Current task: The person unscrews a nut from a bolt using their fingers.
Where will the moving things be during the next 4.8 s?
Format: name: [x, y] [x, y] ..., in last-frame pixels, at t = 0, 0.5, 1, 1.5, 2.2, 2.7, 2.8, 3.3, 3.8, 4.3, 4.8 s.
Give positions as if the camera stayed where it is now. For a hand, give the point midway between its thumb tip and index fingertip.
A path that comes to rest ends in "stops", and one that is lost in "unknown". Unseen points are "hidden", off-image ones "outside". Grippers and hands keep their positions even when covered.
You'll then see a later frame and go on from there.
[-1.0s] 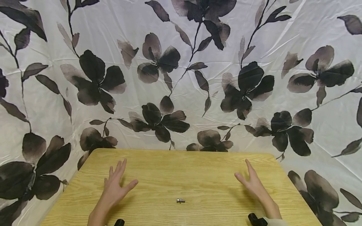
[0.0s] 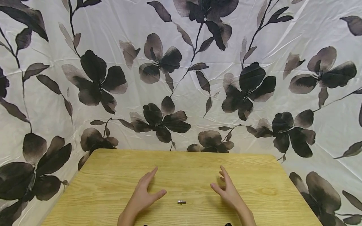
small silver bolt: [182, 202] [182, 202] [182, 202] [182, 202] [182, 202] [182, 202] [182, 202] [181, 202] [181, 201] [182, 193] [181, 185]
small silver nut: [181, 202] [181, 202] [181, 202] [181, 202] [181, 202] [181, 202] [181, 202] [181, 202] [181, 201] [183, 193] [181, 185]
left hand: [157, 176] [165, 181] [169, 184] [172, 190] [176, 199] [176, 201] [176, 201] [176, 201] [175, 200] [176, 192] [175, 186]
right hand: [211, 172] [201, 176] [192, 181] [185, 189] [179, 200] [179, 202] [179, 202] [178, 202] [177, 199] [180, 192] [178, 183]

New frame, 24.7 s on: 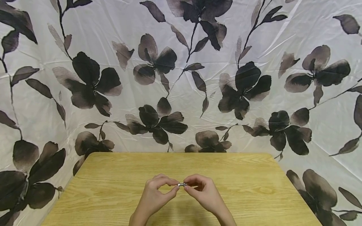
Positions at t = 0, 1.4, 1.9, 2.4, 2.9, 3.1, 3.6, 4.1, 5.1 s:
right hand: [179, 183] [179, 182] [179, 182] [182, 174] [181, 183] [180, 184] [179, 183] [179, 182] [181, 179]

